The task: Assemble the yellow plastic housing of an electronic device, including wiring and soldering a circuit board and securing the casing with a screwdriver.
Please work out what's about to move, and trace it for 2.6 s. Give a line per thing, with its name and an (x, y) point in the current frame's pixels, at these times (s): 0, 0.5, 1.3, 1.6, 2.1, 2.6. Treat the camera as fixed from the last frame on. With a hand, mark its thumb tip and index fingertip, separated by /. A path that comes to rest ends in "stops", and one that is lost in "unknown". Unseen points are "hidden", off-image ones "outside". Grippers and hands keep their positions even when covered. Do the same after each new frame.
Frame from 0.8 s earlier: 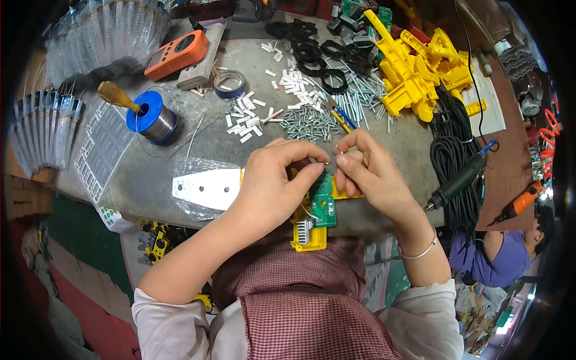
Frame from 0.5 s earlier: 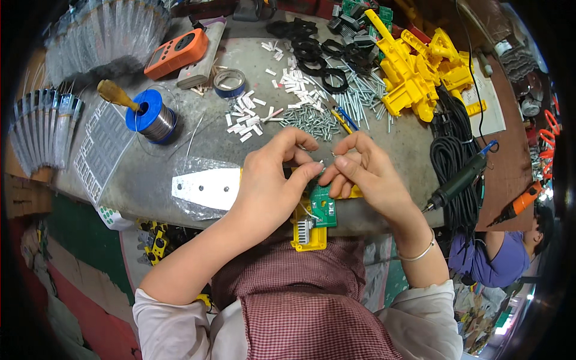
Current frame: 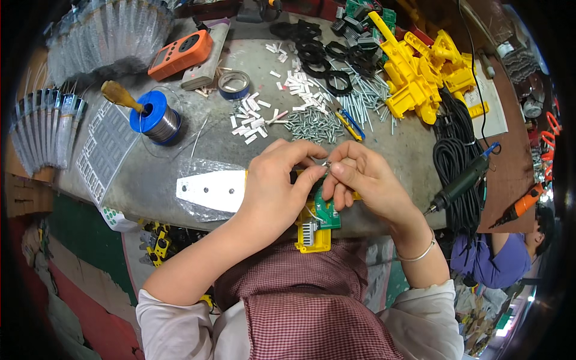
thin white wire: (328, 165) (329, 168) (339, 174) (341, 175) (341, 179) (342, 183)
left hand: (315, 171)/(318, 154) (315, 170)/(316, 164) (320, 176)/(325, 170) (324, 180)/(322, 173) (321, 195)/(331, 184) (317, 182)/(320, 174)
right hand: (334, 162)/(327, 166) (334, 163)/(330, 168) (346, 172)/(348, 164) (337, 183)/(338, 172) (339, 184)/(344, 184) (344, 177)/(335, 181)

